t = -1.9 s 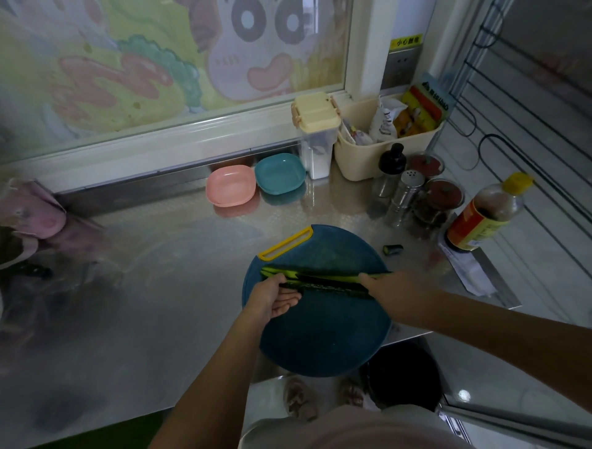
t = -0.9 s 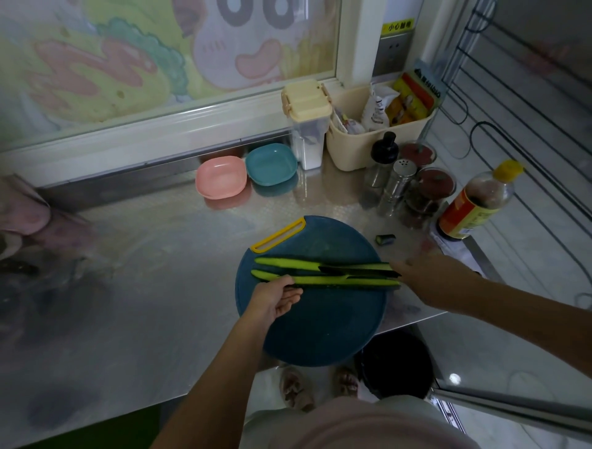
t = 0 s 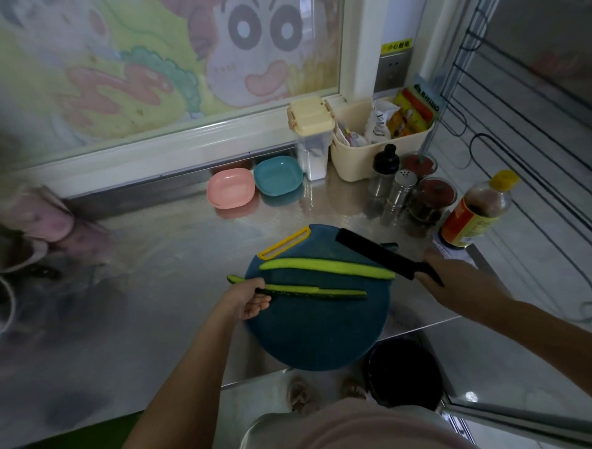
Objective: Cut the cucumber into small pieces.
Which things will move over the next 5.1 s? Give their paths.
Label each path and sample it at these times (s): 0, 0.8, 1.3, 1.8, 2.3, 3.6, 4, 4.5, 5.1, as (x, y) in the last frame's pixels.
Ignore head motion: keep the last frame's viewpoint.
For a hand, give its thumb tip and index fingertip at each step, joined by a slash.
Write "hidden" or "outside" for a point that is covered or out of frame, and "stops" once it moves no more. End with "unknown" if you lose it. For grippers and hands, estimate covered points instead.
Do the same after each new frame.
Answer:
black kitchen knife: (400, 264) (346, 244) (349, 252) (356, 264) (358, 260) (361, 247) (354, 233) (369, 229) (371, 235)
long cucumber half: (327, 267) (319, 263) (323, 265) (337, 272) (344, 270) (306, 238) (306, 238) (306, 238) (297, 253)
long cucumber half: (298, 291) (296, 294) (290, 303) (307, 311) (311, 299) (300, 275) stops
round blue cutting board with yellow handle: (316, 296) (316, 296) (316, 296) (316, 296) (316, 296) (289, 277) (307, 274) (311, 281) (311, 281)
left hand: (264, 288)/(265, 297) (286, 284)/(281, 298) (276, 279)/(272, 286) (286, 281)/(261, 272) (302, 291)/(283, 267) (282, 318)/(228, 293) (313, 309)/(276, 317) (316, 276)/(299, 283) (309, 256)/(322, 236)
right hand: (417, 272)/(425, 274) (351, 280)/(365, 262) (350, 284)/(366, 270) (348, 293)/(371, 287) (354, 285)/(372, 280) (364, 259)/(370, 262) (354, 244)/(361, 249) (371, 239)/(378, 245) (374, 242)/(381, 255)

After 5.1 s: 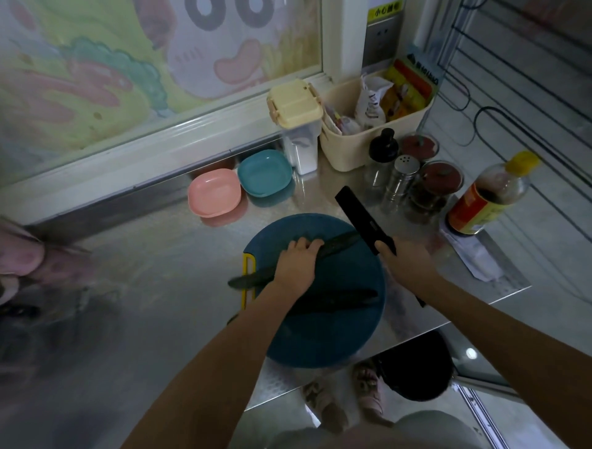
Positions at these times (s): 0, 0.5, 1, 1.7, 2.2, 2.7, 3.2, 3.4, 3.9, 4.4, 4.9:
black kitchen knife: (374, 233) (362, 240) (356, 239) stops
long cucumber half: (296, 263) (282, 273) (283, 269) (287, 280) stops
left hand: (308, 262)/(320, 238) (314, 267)/(328, 239) (326, 254)/(338, 237) (330, 252)/(336, 237) (331, 246)/(337, 232) (330, 248)/(337, 237) (331, 246)/(336, 236) (330, 248)/(336, 237) (330, 248)/(336, 237) (330, 256)/(336, 246) (331, 247)/(335, 240)
right hand: (378, 241)/(387, 254) (369, 249)/(382, 253) (364, 249)/(375, 252) (361, 260)/(377, 259) (363, 245)/(372, 248) (362, 249)/(370, 260) (365, 247)/(373, 254) (364, 246)/(372, 253) (360, 248)/(369, 253) (364, 253)/(371, 265) (363, 247)/(370, 258)

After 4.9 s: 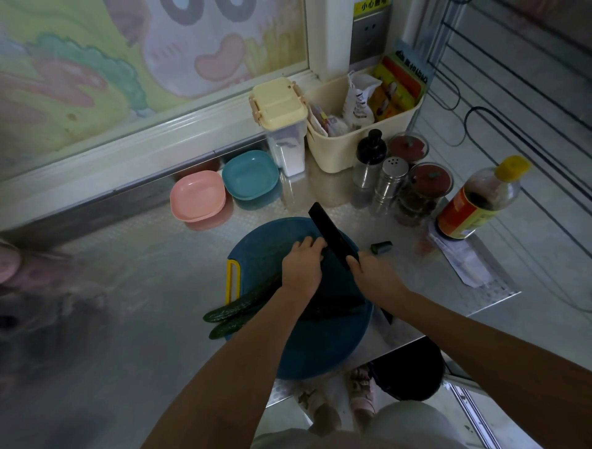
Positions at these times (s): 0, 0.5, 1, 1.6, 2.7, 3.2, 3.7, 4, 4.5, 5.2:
right hand: (350, 254)/(357, 264) (348, 253)/(357, 262) (347, 258)/(353, 269) (350, 257)/(357, 268) (351, 259)/(357, 271) (349, 258)/(356, 269) (347, 257)/(354, 267) (345, 273)/(353, 274) (350, 262)/(358, 279) (347, 263)/(354, 277)

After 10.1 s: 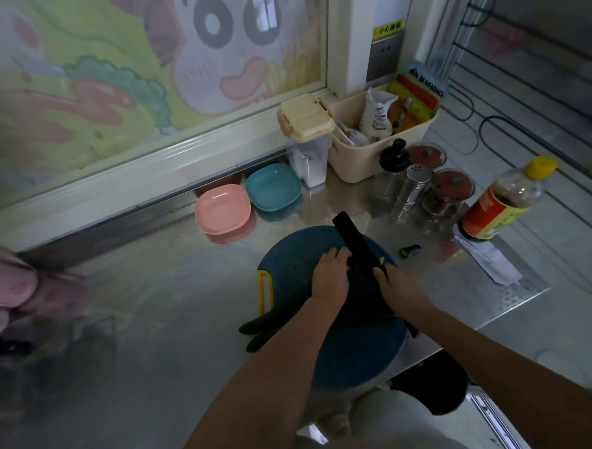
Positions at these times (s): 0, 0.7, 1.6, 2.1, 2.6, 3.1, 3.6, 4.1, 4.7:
black kitchen knife: (365, 256) (368, 257) (358, 255) (355, 224) (329, 228) (333, 226) (328, 240) (322, 243) (321, 244)
long cucumber half: (297, 304) (297, 304) (287, 300) (287, 300) (256, 296) (268, 290) stops
left hand: (340, 266)/(347, 256) (341, 272)/(347, 261) (330, 273)/(332, 263) (328, 263)/(328, 250) (294, 257)/(296, 243) (308, 250)/(307, 240) (308, 251)/(308, 240) (307, 251)/(308, 243) (305, 256)/(308, 241)
right hand: (376, 269)/(384, 286) (378, 269)/(384, 286) (369, 261)/(376, 271) (363, 229)/(369, 241) (336, 228)/(344, 242) (339, 228)/(347, 241) (334, 241)/(343, 251) (327, 244)/(335, 248) (329, 248)/(335, 255)

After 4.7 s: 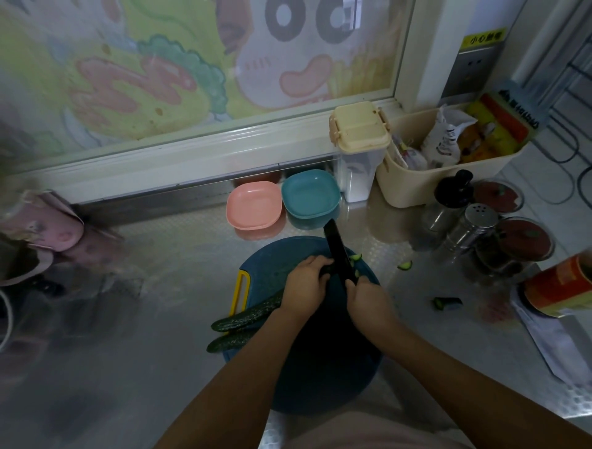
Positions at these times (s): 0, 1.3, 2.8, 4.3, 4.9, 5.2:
right hand: (351, 275)/(357, 284) (353, 282)/(358, 292) (353, 286)/(356, 295) (352, 287)/(358, 295) (351, 286)/(356, 297) (348, 285)/(357, 291)

